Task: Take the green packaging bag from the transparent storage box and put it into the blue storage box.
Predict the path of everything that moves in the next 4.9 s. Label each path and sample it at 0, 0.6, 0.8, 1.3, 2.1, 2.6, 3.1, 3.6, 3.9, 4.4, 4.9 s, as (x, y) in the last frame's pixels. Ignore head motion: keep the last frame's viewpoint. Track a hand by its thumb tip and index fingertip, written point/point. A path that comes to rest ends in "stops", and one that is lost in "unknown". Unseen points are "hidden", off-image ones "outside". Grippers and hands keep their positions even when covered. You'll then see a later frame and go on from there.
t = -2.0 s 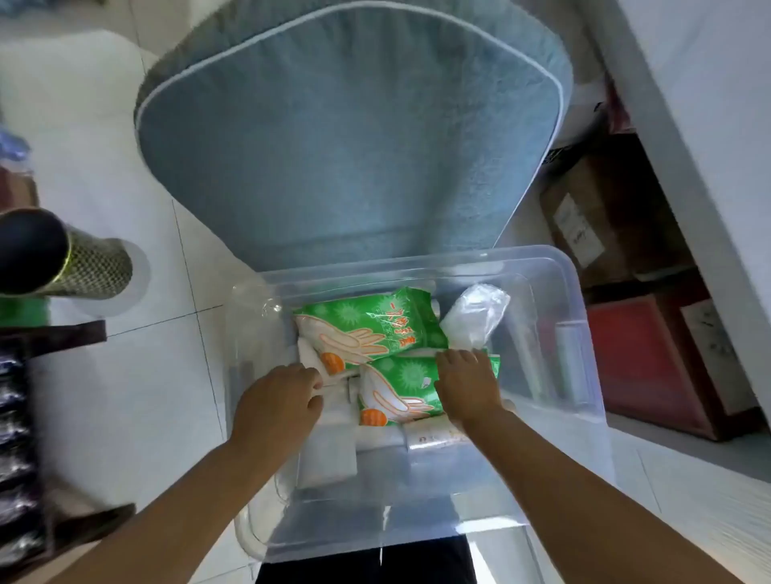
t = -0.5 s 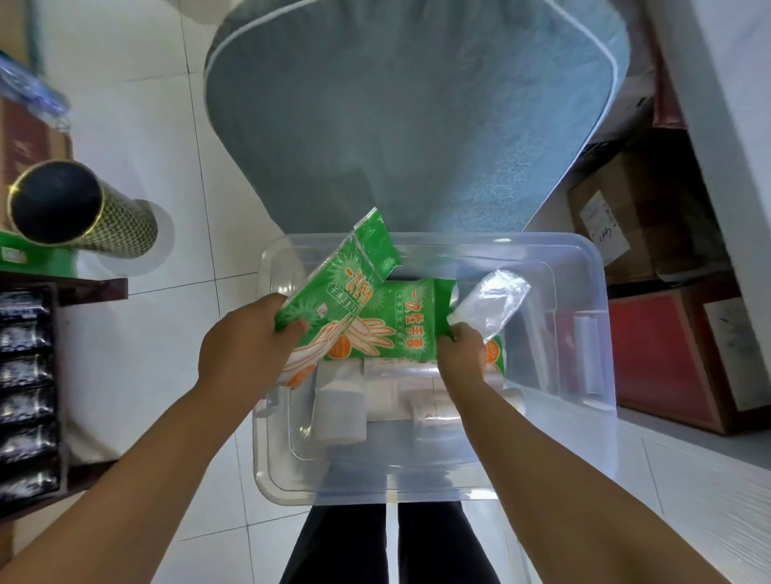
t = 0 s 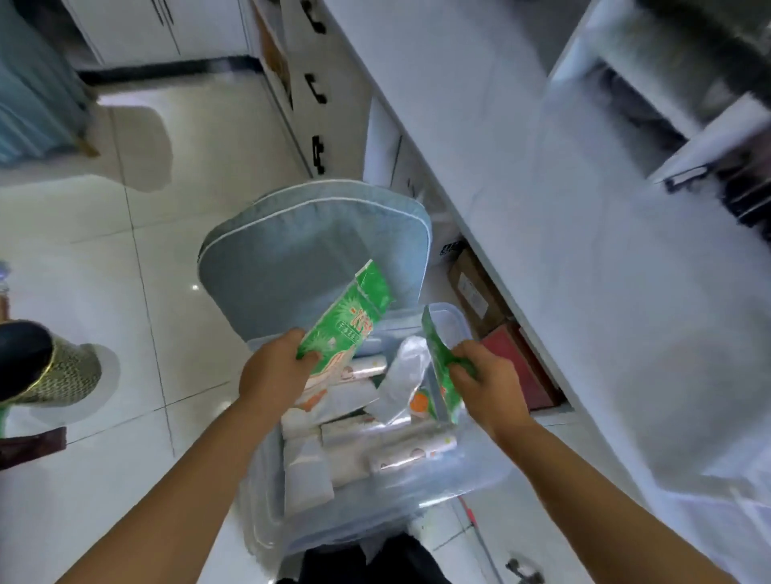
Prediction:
green disposable glove packet: (342, 334) (504, 314) (598, 348) hidden hidden hidden hidden hidden hidden hidden hidden
green disposable glove packet: (441, 365) (594, 390) (670, 434) outside outside outside outside outside outside outside outside
left hand: (314, 349)/(307, 342) (487, 323)/(507, 334) (628, 421)/(607, 391) outside outside outside outside outside outside outside outside
right hand: (453, 369)/(449, 371) (713, 324)/(717, 324) outside outside outside outside outside outside outside outside outside

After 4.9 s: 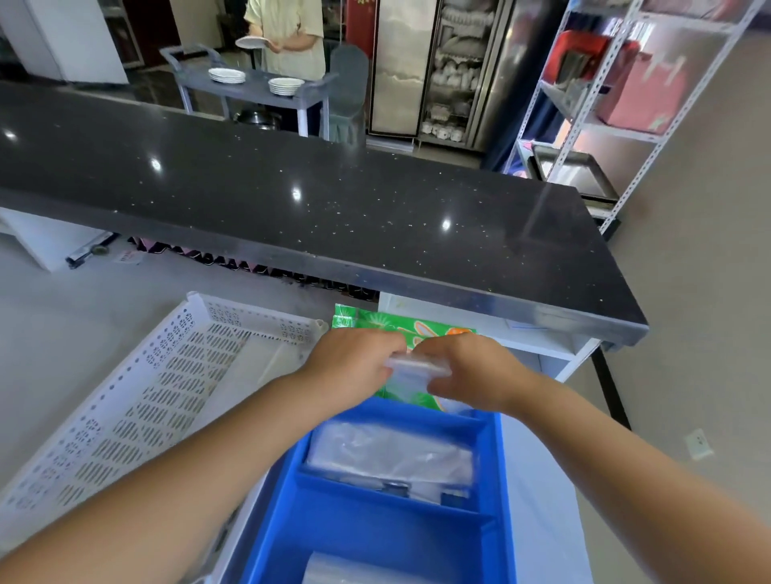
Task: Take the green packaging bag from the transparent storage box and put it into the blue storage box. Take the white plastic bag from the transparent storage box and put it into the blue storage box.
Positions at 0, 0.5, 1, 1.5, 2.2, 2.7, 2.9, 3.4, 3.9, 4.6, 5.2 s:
loose clear plastic gloves: (410, 371) (406, 356) (412, 364) (416, 337) (392, 381) (395, 385) (386, 384) (393, 379) (384, 387) (357, 470) hidden
left hand: (386, 364)/(397, 353) (384, 321)/(385, 321) (386, 356)/(389, 356) (382, 337)/(397, 323) (361, 381)/(377, 361) (347, 380)/(351, 375) (340, 379)/(346, 368) (336, 381)/(354, 381) (307, 387)/(349, 386) outside outside
right hand: (428, 379)/(412, 352) (455, 352)/(444, 346) (438, 381)/(432, 331) (457, 338)/(448, 334) (409, 393)/(415, 384) (442, 392)/(434, 381) (437, 399)/(431, 381) (448, 392)/(443, 379) (453, 398)/(444, 376) outside outside

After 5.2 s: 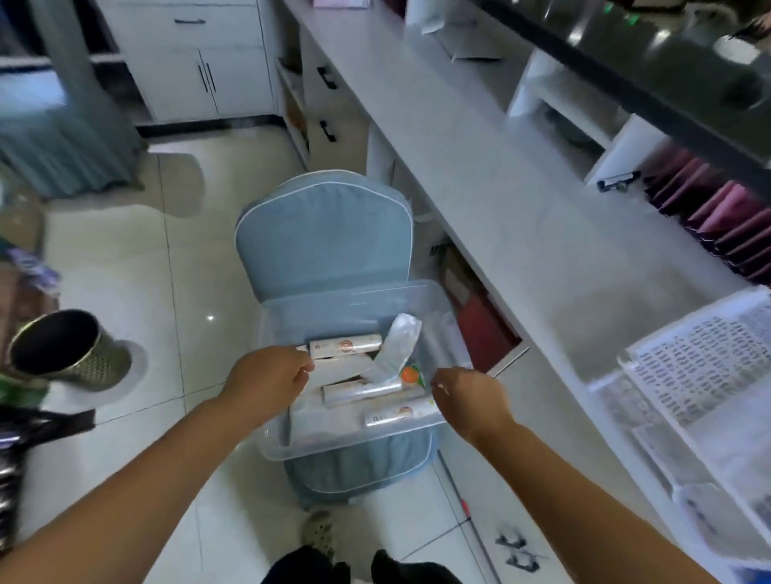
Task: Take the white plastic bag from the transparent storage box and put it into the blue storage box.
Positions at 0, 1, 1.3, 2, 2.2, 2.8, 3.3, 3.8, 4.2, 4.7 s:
banded bundle of white plastic bags: (394, 349) (393, 345) (394, 342) (284, 321) (277, 325) (279, 343) (318, 303) (403, 298) (624, 356) outside
banded bundle of white plastic bags: (337, 370) (337, 370) (337, 370) (337, 370) (330, 369) (338, 337) (337, 308) (425, 301) (651, 369) outside
left hand: (306, 364)/(313, 362) (327, 365)/(333, 366) (339, 360)/(343, 362) (278, 319)/(279, 314) (270, 326)/(272, 318) (271, 336)/(276, 333) (313, 291)/(321, 291) (423, 289)/(425, 280) (641, 352)/(641, 336) outside
right hand: (436, 375)/(432, 380) (389, 347)/(402, 354) (393, 346)/(397, 343) (372, 354)/(372, 353) (356, 356)/(360, 355) (358, 329)/(360, 326) (353, 305)/(355, 305) (427, 376)/(443, 346) (691, 386)/(707, 382) outside

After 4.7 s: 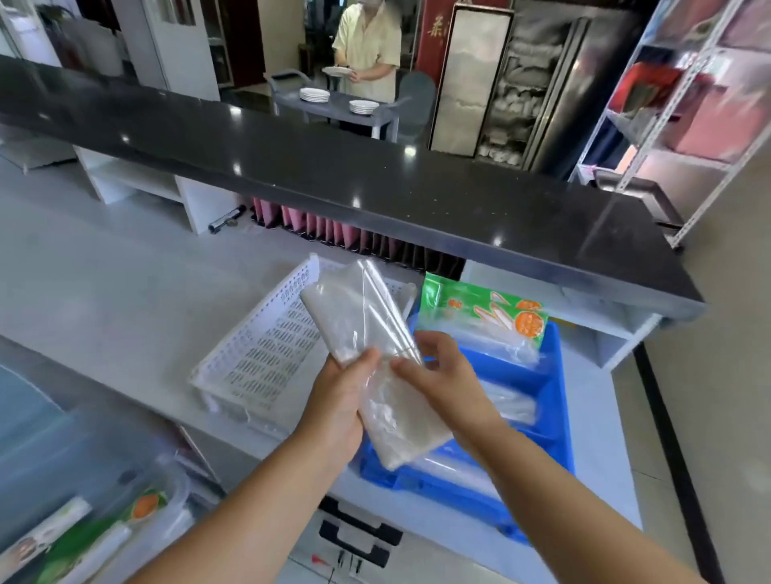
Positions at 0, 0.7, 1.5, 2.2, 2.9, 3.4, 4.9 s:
banded bundle of white plastic bags: (376, 364) (485, 346) (537, 330) (458, 367) (469, 366) stops
banded bundle of white plastic bags: (378, 365) (485, 342) (540, 328) (459, 371) (471, 372) stops
loose stack of clear plastic bags: (500, 403) (500, 403) (488, 399) (483, 403) (474, 407) (461, 407) (458, 399)
left hand: (383, 350)/(381, 333) (426, 293)/(430, 286) (449, 378)/(458, 381) (443, 396)/(453, 391) (450, 377)/(454, 381) (429, 363)/(434, 362) (418, 372)/(428, 359)
right hand: (389, 362)/(405, 341) (492, 355)/(501, 357) (551, 340)/(559, 340) (479, 380)/(483, 377) (494, 367)/(489, 356) (499, 395)/(509, 395) (503, 400)/(503, 377)

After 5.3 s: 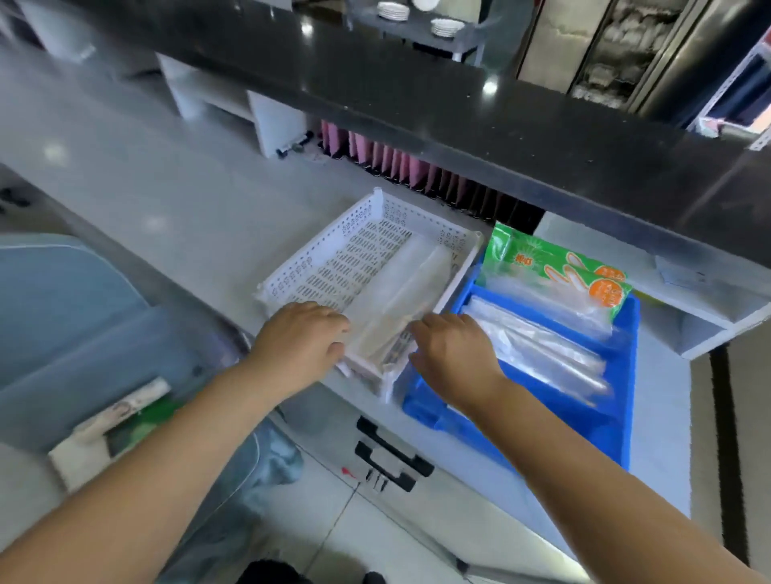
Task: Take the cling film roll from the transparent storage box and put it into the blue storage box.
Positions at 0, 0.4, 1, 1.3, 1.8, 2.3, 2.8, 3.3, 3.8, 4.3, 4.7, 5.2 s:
cling film roll with printed label: hidden (192, 436) (192, 436) (192, 436) (192, 436) (141, 444) (112, 475) (80, 464) (77, 406) (263, 369) (365, 366) (384, 339)
cling film roll with printed label: hidden (158, 435) (158, 435) (158, 435) (158, 435) (158, 435) (143, 438) (112, 393) (68, 340) (341, 336) (518, 394) (526, 387)
left hand: (341, 337)/(349, 324) (12, 402)/(23, 397) outside outside/(0, 482) (65, 467)/(75, 462) (84, 466)/(80, 437) (69, 492)/(59, 475) (21, 496)/(21, 470) (0, 441)/(12, 396) (196, 397)/(211, 344) (324, 397)/(326, 343) (345, 365)/(355, 317)
right hand: (426, 357)/(424, 345) (172, 367)/(174, 358) (118, 408)/(120, 402) (171, 416)/(170, 416) (200, 420)/(195, 416) (124, 431)/(123, 433) (161, 432)/(160, 415) (143, 401)/(144, 382) (130, 368)/(145, 335) (386, 399)/(399, 353) (545, 442)/(558, 396) (546, 422)/(548, 396)

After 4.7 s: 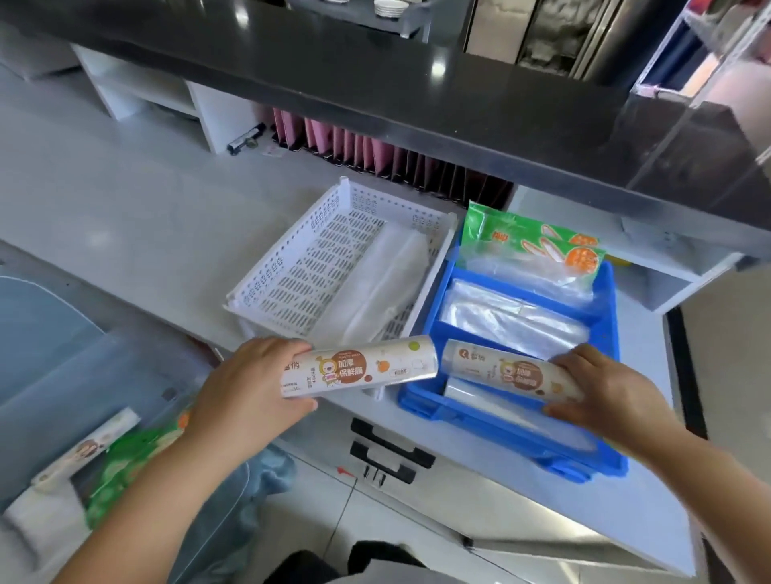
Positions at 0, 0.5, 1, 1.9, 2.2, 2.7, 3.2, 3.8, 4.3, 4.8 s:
cling film roll with printed label: (353, 366) (368, 335) (381, 298) (422, 301) (468, 340) (527, 416) (461, 396) (461, 396) (461, 396) hidden
cling film roll with printed label: (516, 373) (524, 365) (543, 345) (543, 345) (543, 345) (543, 345) (543, 345) hidden hidden hidden
unlabeled clear cling film roll: (518, 413) (518, 413) (518, 413) (529, 386) (606, 326) (644, 342) (564, 360) (524, 376) (530, 382) (528, 401)
left hand: (314, 407)/(309, 349) (332, 369)/(337, 316) (347, 316)/(352, 270) (382, 320)/(395, 277) (417, 339)/(442, 311) (493, 397)/(507, 375) (438, 432)/(434, 406) (403, 421)/(404, 405) (406, 427)/(411, 412) (258, 391)/(267, 376)
right hand: (545, 416)/(551, 369) (542, 396)/(540, 369) (458, 391)/(448, 372) (503, 399)/(485, 356) (585, 337)/(622, 265) (613, 357)/(641, 298) (526, 370)/(517, 314) (466, 395)/(458, 349) (467, 392)/(459, 346) (374, 371)/(366, 352)

